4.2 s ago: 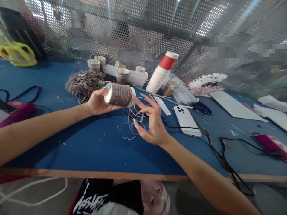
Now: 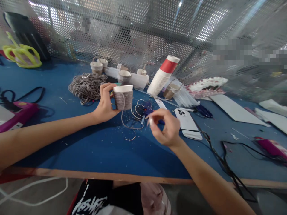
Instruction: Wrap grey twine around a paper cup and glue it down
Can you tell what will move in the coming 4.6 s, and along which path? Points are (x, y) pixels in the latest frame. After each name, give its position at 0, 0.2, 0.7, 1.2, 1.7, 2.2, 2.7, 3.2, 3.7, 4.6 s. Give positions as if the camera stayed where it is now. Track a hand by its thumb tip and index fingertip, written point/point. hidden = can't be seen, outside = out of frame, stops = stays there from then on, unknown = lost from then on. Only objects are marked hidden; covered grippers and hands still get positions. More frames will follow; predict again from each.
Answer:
twine-wrapped paper cup: (123, 97) (121, 99) (124, 100) (125, 105) (127, 115) (128, 107) (126, 105) (127, 107) stops
blue hot glue gun: (149, 112) (152, 113) (153, 108) (157, 107) (154, 105) (176, 96) (161, 106) (157, 110) (159, 110) (161, 109)
grey twine strand: (124, 124) (123, 125) (125, 127) (127, 128) (129, 129) (127, 129) stops
left hand: (123, 107)/(118, 86) (124, 111)/(117, 88) (124, 111)/(120, 90) (123, 115)/(123, 96) (122, 125)/(128, 103) (124, 118)/(126, 96) (122, 112)/(126, 93) (121, 114)/(128, 96) (121, 114)/(129, 95) (125, 117)/(126, 95)
right hand: (150, 120)/(149, 118) (149, 118)/(154, 107) (151, 112)/(154, 109) (152, 109)/(155, 107) (152, 112)/(156, 105) (165, 98)/(167, 103) (148, 110)/(146, 116) (144, 113)/(149, 122) (146, 114)/(153, 125) (147, 114)/(156, 125)

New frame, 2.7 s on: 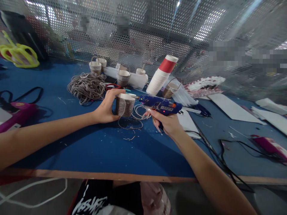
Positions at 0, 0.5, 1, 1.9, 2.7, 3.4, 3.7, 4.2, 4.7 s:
blue hot glue gun: (161, 105) (157, 110) (158, 109) (160, 108) stops
left hand: (121, 112)/(125, 93) (120, 114)/(127, 96) (121, 114)/(128, 95) (124, 117)/(125, 94) (125, 119)/(125, 94) (125, 120)/(124, 94) stops
right hand: (147, 109)/(146, 115) (143, 112)/(148, 122) (145, 114)/(152, 124) (147, 113)/(155, 124) (148, 114)/(155, 124) (148, 113)/(156, 124) stops

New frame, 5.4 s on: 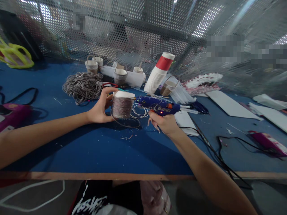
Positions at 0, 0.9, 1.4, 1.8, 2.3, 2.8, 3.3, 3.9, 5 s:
left hand: (120, 120)/(118, 93) (118, 122)/(118, 91) (118, 121)/(117, 91) (119, 121)/(117, 93) (118, 120)/(116, 86) (119, 118)/(117, 91) (120, 118)/(116, 92) (119, 117)/(116, 90) (118, 118)/(116, 89)

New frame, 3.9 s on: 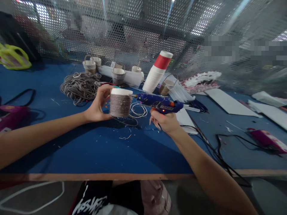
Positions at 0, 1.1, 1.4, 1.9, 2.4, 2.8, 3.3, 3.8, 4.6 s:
twine-wrapped paper cup: (121, 103) (119, 102) (119, 101) (120, 98) (119, 100) (121, 104) (124, 107) stops
blue hot glue gun: (161, 103) (161, 103) (161, 101) (146, 113) (143, 112) stops
grey twine strand: (123, 123) (122, 125) (122, 124) (123, 124) (121, 116) (127, 107) (138, 100) (139, 98) (141, 98)
left hand: (118, 117)/(113, 90) (116, 118)/(113, 89) (115, 117)/(112, 88) (119, 115)/(114, 81) (121, 113)/(116, 86) (123, 114)/(119, 84) (124, 117)/(122, 89) (126, 119)/(117, 95) (125, 119)/(115, 95)
right hand: (149, 111)/(153, 117) (149, 111)/(157, 121) (150, 111)/(158, 119) (144, 119)/(148, 105) (118, 122)/(133, 119) (133, 107)/(145, 104) (146, 98)/(157, 97) (151, 95)/(159, 96) (151, 97)/(160, 97)

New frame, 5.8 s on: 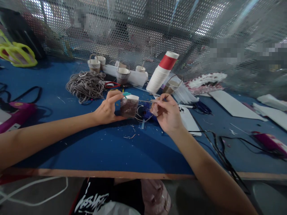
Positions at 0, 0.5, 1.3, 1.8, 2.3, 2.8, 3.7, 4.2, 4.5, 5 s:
grey twine strand: (146, 102) (146, 102) (147, 102) (146, 103) (145, 104) (144, 106) (142, 109) (138, 113) (139, 113) (139, 108)
left hand: (129, 118)/(125, 95) (129, 118)/(127, 98) (127, 122)/(129, 97) (126, 121)/(128, 101) (125, 121)/(129, 100) (124, 123)/(129, 101) (123, 123)/(118, 82) (123, 125)/(119, 87) (122, 125)/(120, 86) (119, 121)/(115, 82)
right hand: (155, 101)/(163, 100) (153, 102)/(162, 100) (154, 102)/(162, 100) (153, 103)/(160, 101) (149, 104)/(157, 101) (146, 104)/(154, 103) (150, 111)/(158, 99) (135, 124)/(142, 114) (137, 123)/(144, 116) (144, 117)/(146, 118)

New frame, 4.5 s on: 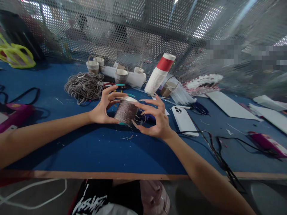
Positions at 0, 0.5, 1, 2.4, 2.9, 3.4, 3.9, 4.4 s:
twine-wrapped paper cup: (127, 110) (126, 106) (124, 102) (127, 111) (126, 112) (126, 113) (127, 108) (126, 107)
left hand: (120, 126)/(117, 88) (117, 122)/(113, 83) (119, 119)/(110, 82) (125, 124)/(124, 90) (126, 125)/(126, 92) (126, 126)/(126, 94) (124, 122)/(119, 92) (122, 123)/(122, 95)
right hand: (134, 123)/(142, 117) (142, 118)/(144, 118) (152, 115)/(150, 117) (147, 123)/(146, 122) (137, 122)/(135, 120) (136, 126)/(133, 122) (136, 122)/(147, 101) (132, 123)/(142, 94)

